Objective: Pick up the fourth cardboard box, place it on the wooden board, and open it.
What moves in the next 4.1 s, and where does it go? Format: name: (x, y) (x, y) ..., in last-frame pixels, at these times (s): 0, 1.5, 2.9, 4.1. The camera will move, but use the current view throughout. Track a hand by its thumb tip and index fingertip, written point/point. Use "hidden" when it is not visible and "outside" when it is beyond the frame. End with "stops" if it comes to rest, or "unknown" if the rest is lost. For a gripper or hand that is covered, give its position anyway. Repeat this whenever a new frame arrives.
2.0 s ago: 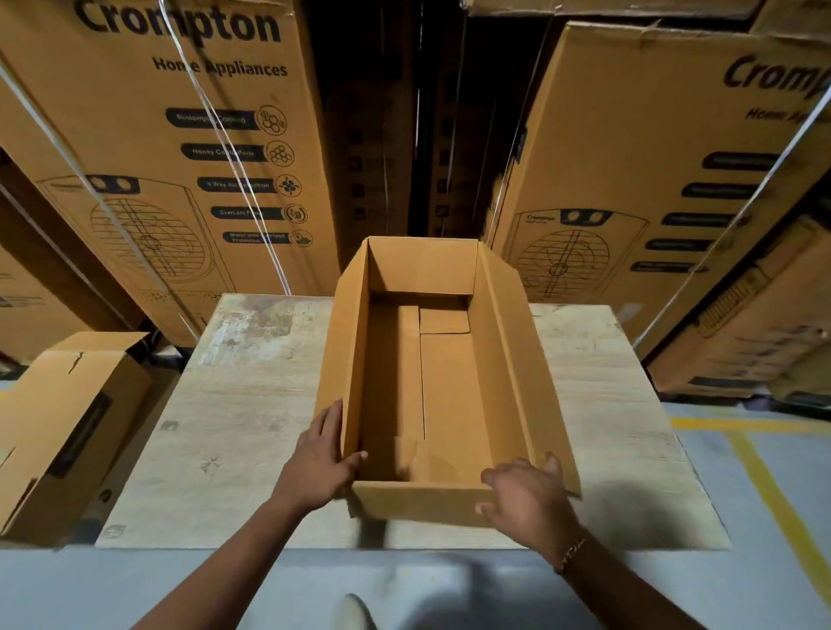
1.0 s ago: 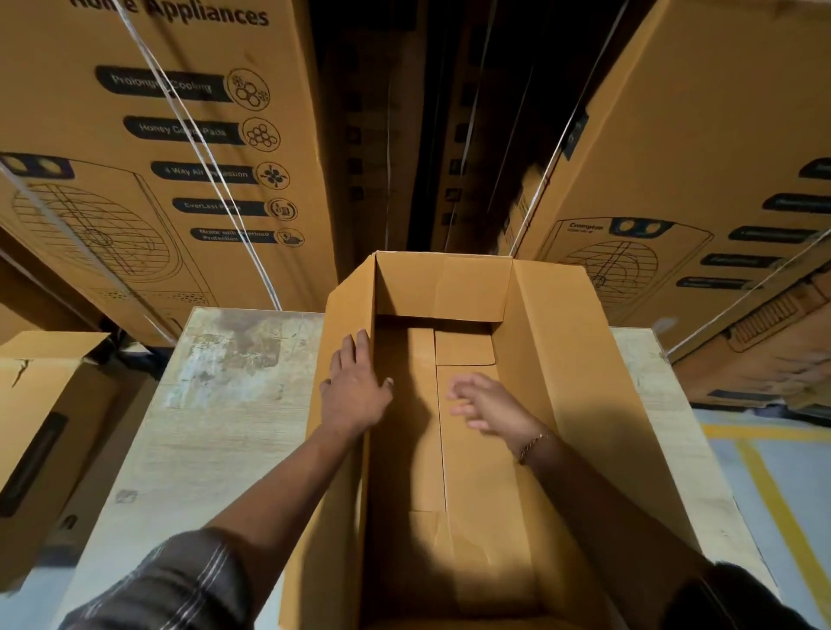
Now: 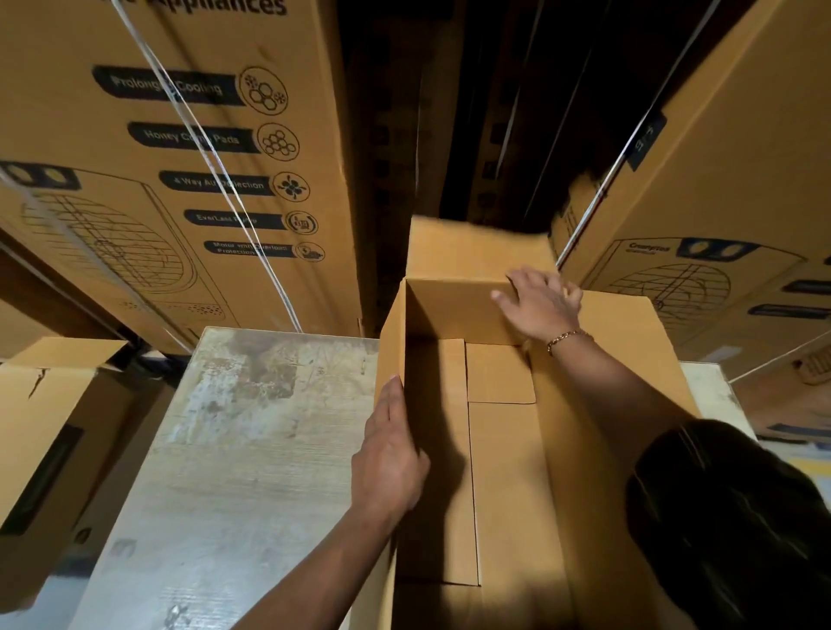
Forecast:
brown Crompton cardboard box: (500, 448) outside outside outside
left hand: (414, 445)/(388, 369) outside outside (351, 579)/(318, 500)
right hand: (493, 292)/(506, 275) outside outside outside

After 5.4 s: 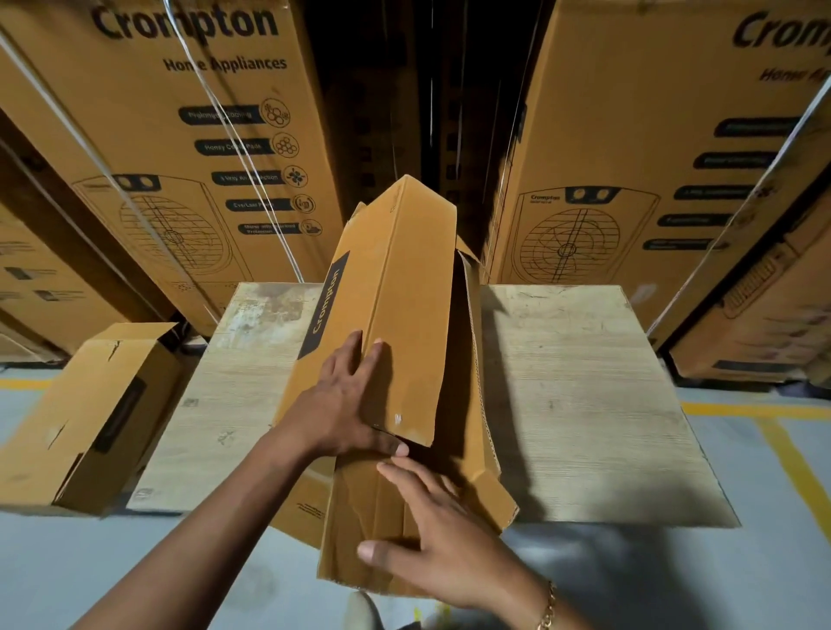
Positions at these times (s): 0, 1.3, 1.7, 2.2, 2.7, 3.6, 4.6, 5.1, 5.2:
brown Crompton cardboard box: (396, 383) (441, 354) (451, 362) (482, 351) (467, 340) (457, 341) (440, 329) (436, 325) (433, 321)
left hand: (403, 452)/(378, 332) (365, 370)/(367, 414) (472, 380)/(446, 422) (521, 417)/(513, 380) (420, 394)/(415, 350) (391, 302)/(383, 330) (385, 320)/(382, 306) (370, 321)/(372, 305) (365, 311)/(366, 292)
right hand: (360, 545)/(377, 456) (528, 467)/(542, 428) (526, 478)/(520, 482) (551, 379)/(538, 389) (553, 393)/(559, 398) (565, 370)/(559, 362) (513, 352)/(523, 351) (522, 360)/(528, 353) (526, 359)/(530, 351)

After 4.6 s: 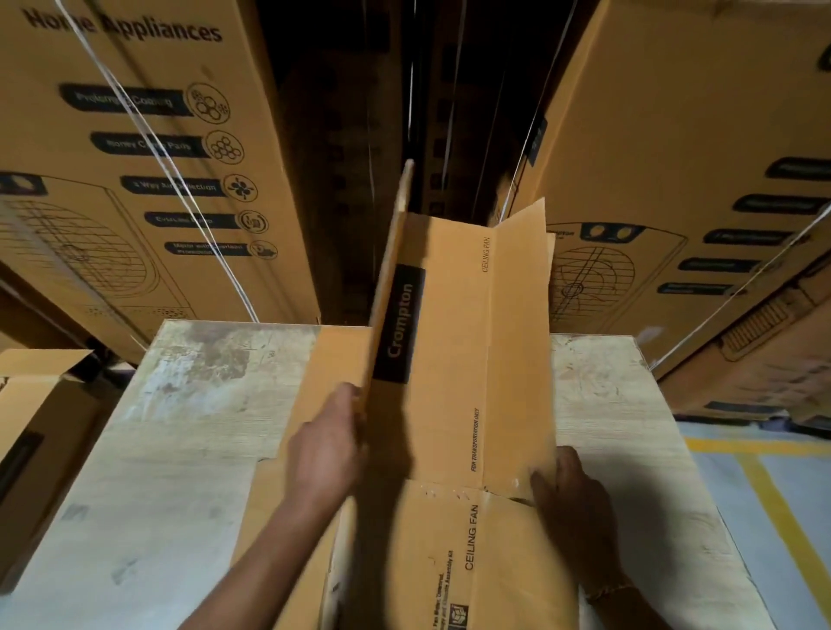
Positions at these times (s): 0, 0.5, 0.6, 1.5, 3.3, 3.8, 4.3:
brown Crompton cardboard box: (435, 435) (430, 428) (426, 426) (456, 468) (435, 595) (441, 581) (452, 606)
left hand: (358, 423)/(353, 407) (335, 426)/(339, 405) (328, 418)/(331, 392) (292, 455)/(276, 465) outside outside outside
right hand: (534, 467)/(547, 468) (545, 478)/(551, 466) (550, 479)/(555, 465) (613, 466)/(620, 449) outside outside outside

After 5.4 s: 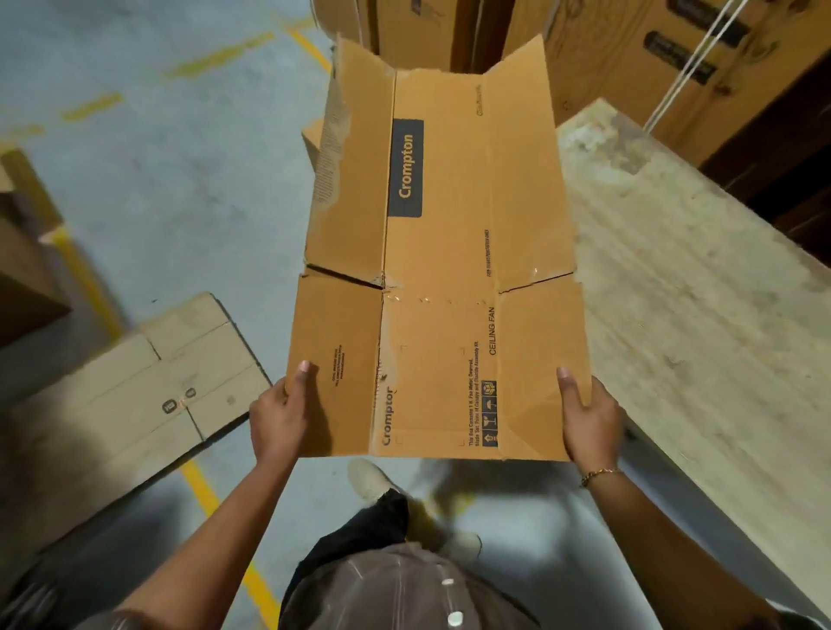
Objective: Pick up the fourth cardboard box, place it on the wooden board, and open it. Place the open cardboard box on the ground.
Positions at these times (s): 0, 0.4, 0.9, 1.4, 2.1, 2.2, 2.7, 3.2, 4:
brown Crompton cardboard box: (439, 273) (272, 252) (129, 281) (92, 327) (140, 371) (151, 371) (171, 390) (150, 395) (150, 395)
left hand: (299, 360)/(305, 401) (154, 374)/(183, 410) (77, 409)/(125, 420) (105, 404)/(149, 405) (190, 410)/(213, 409) (200, 409)/(221, 407) (238, 410)/(251, 409) (206, 358)/(198, 375) (260, 159)/(253, 167)
right hand: (568, 370)/(563, 377) (397, 272)/(406, 289) (218, 213)/(241, 226) (111, 227)/(141, 231) (155, 294)/(173, 287) (166, 297)/(180, 287) (184, 320)/(193, 311) (185, 300)/(190, 293) (307, 159)/(316, 174)

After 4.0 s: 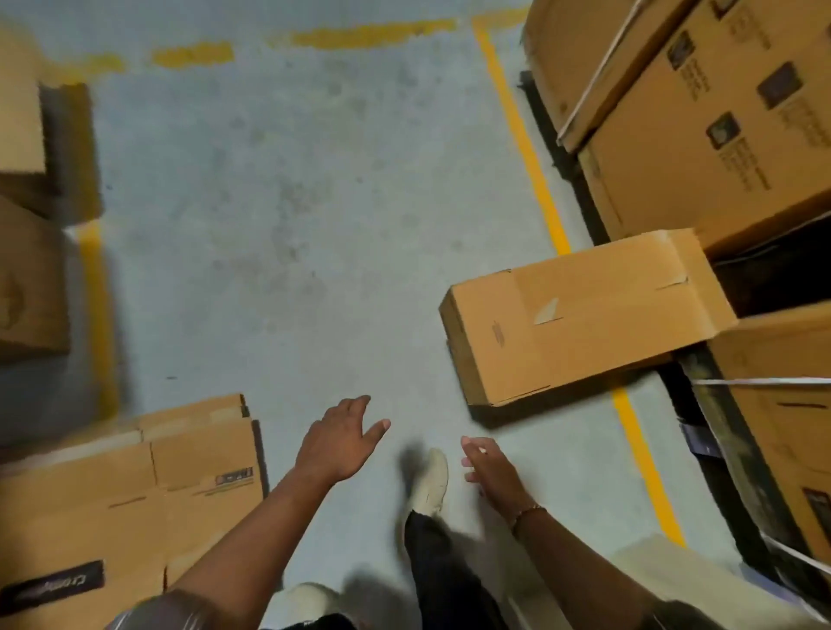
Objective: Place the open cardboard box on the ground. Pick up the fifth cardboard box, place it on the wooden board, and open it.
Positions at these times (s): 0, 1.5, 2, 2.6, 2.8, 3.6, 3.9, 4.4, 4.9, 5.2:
brown Crompton cardboard box with a torn patch: (584, 318) (612, 389) (783, 558) outside outside outside outside outside outside outside
left hand: (385, 417)/(366, 393) (742, 275)/(678, 277) outside unknown
right hand: (462, 437)/(464, 449) outside/(771, 454) unknown

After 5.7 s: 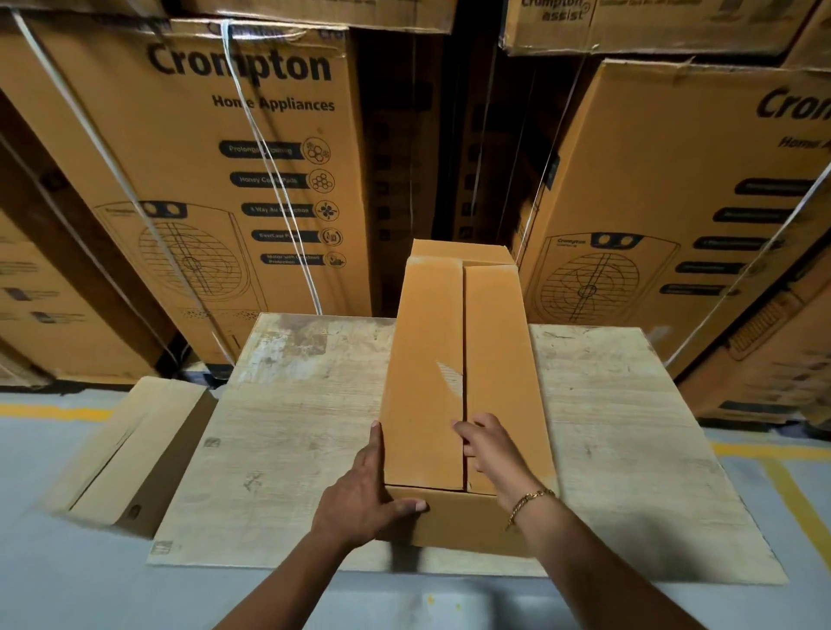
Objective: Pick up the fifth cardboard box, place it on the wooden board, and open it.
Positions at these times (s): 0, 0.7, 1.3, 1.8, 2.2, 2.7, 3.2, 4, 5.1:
brown Crompton cardboard box with a torn patch: (465, 396) (437, 415) (462, 412) (471, 415) (476, 405) (488, 410) (467, 400) (411, 388) (320, 371)
left hand: (429, 499)/(374, 417) (373, 479)/(334, 438) (389, 470)/(365, 427) (399, 459)/(363, 423) (396, 452)/(361, 416) (421, 471)/(396, 456) (440, 432)/(402, 378) (367, 446)/(345, 404) (297, 390)/(289, 342)
right hand: (448, 421)/(463, 416) (426, 474)/(430, 450) (587, 455)/(594, 432) (557, 487)/(616, 485) (554, 477)/(550, 483) (549, 440)/(571, 509) (419, 487)/(420, 462) (470, 438)/(489, 396) (356, 407)/(373, 373)

